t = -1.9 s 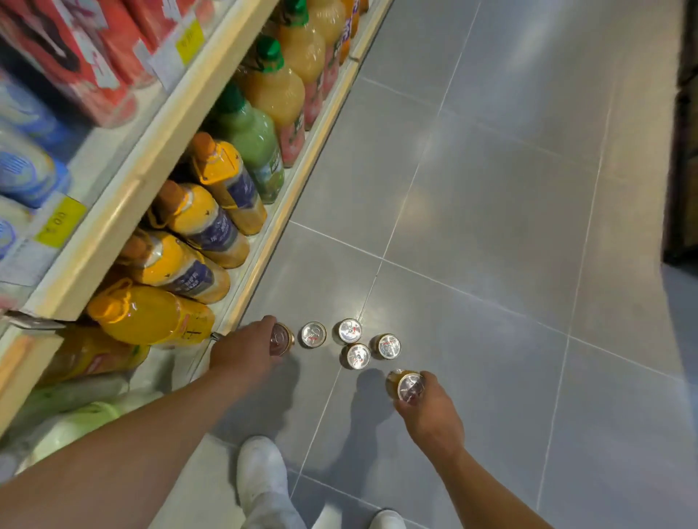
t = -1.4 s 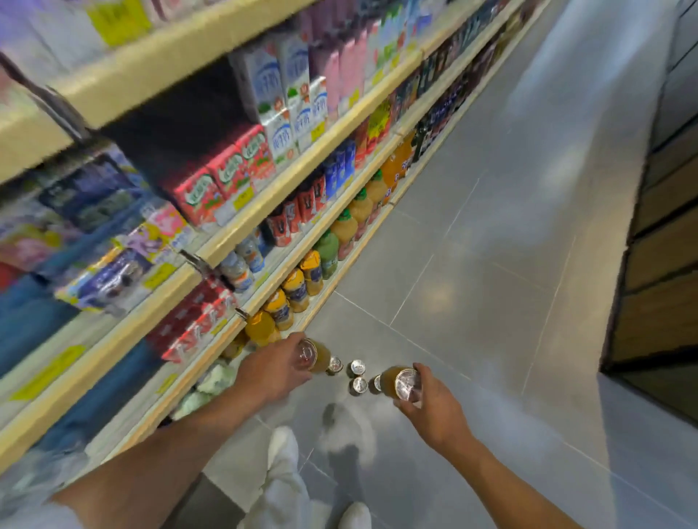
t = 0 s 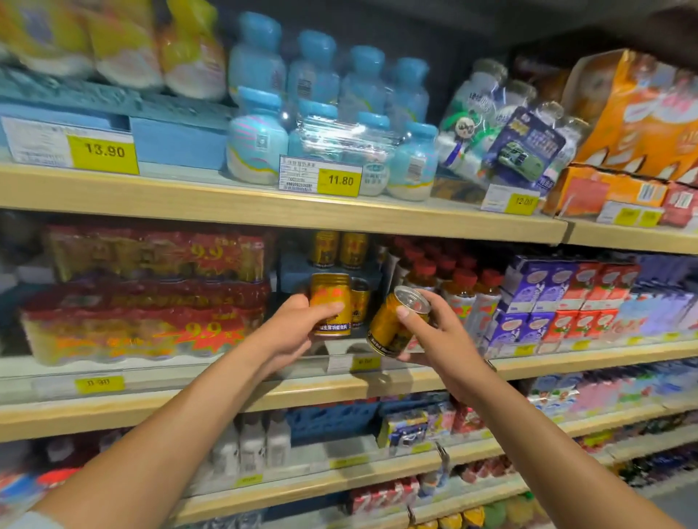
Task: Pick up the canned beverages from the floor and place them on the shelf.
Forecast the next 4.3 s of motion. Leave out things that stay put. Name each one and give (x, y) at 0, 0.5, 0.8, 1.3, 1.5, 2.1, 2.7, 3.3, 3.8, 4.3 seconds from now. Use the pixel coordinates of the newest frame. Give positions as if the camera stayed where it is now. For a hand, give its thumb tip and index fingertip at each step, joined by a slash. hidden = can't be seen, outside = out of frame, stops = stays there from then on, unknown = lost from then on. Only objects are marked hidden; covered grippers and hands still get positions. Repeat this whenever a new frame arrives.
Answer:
gold beverage can: (330, 304) (325, 259) stops
gold beverage can: (398, 321) (372, 281) (363, 261) stops
left hand: (341, 309)/(334, 305) (341, 267)/(324, 243) (339, 270)/(324, 246) (334, 274)/(328, 253) (334, 275)/(325, 251) (342, 289)/(309, 271) (433, 363)/(379, 317) outside outside outside
right hand: (400, 310)/(405, 291) (373, 273)/(378, 278) (356, 244)/(378, 238) (354, 242)/(370, 242) (365, 251)/(377, 252) (355, 300)/(361, 310) (429, 366)/(455, 347) outside outside outside

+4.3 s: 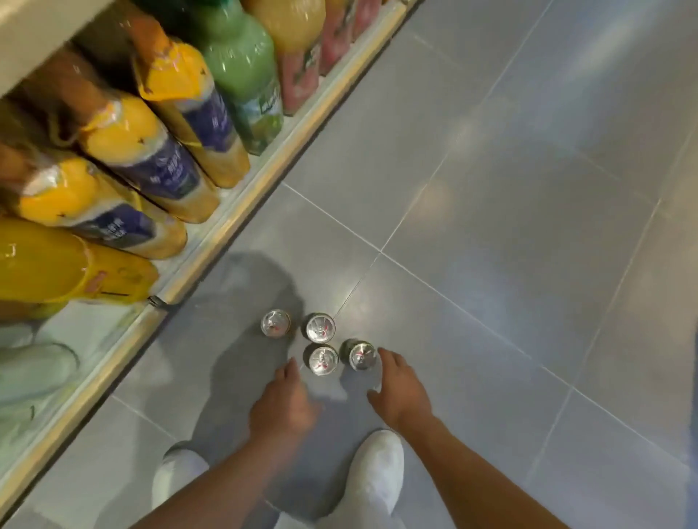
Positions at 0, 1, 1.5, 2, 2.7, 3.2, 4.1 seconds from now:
gold beverage can: (322, 360) (304, 377) hidden hidden hidden hidden hidden
gold beverage can: (361, 354) (360, 371) hidden hidden hidden hidden hidden
right hand: (369, 389)/(380, 348) (350, 394)/(372, 338) unknown

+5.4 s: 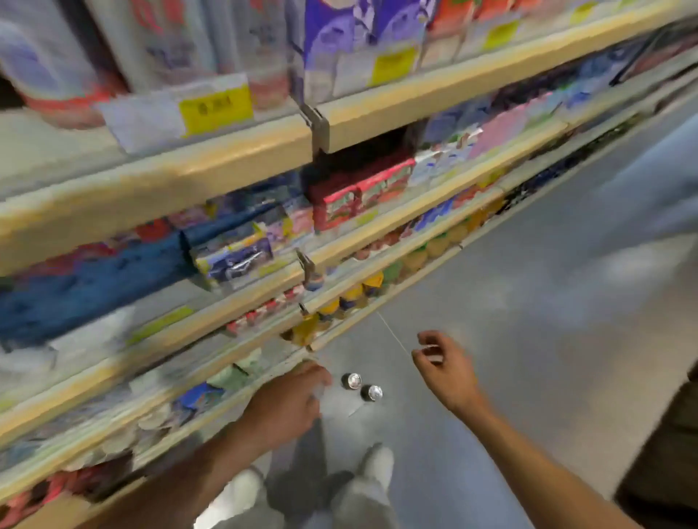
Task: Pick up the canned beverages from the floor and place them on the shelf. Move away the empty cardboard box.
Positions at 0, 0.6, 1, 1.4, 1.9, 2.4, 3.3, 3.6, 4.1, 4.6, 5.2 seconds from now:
gold beverage can: (351, 381) (351, 381) (358, 381) (355, 382) (360, 370) (357, 359) hidden hidden outside hidden hidden
gold beverage can: (372, 393) (372, 393) (374, 391) (375, 391) (390, 373) (425, 360) hidden hidden outside hidden hidden
left hand: (314, 398)/(331, 383) (347, 396)/(352, 381) (353, 388)/(358, 368) (351, 391)/(356, 374) (361, 380)/(362, 355) (366, 387)/(358, 326) unknown
right hand: (413, 353)/(414, 340) (387, 404)/(393, 386) (373, 404)/(379, 380) (373, 398)/(379, 384) (381, 386)/(395, 362) (408, 386)/(435, 328) unknown

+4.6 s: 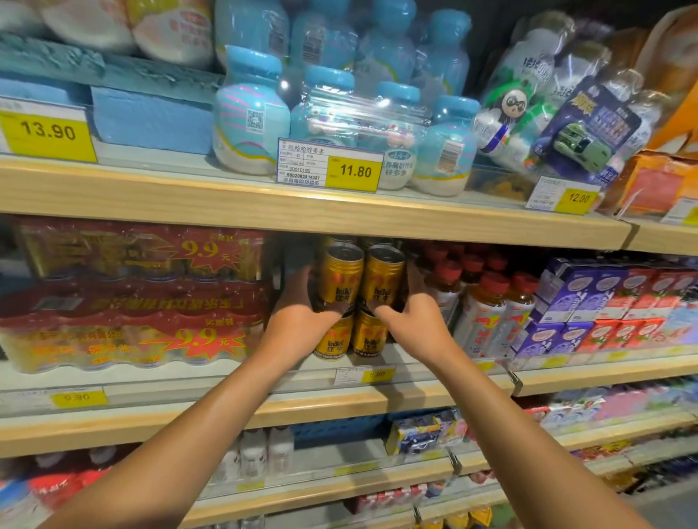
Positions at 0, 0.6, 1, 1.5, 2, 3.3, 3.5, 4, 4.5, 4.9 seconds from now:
left hand: (348, 306)/(317, 263) (339, 365)/(277, 296) outside outside outside outside outside unknown
right hand: (373, 303)/(405, 314) (377, 365)/(419, 298) outside/(280, 490) outside outside outside outside unknown

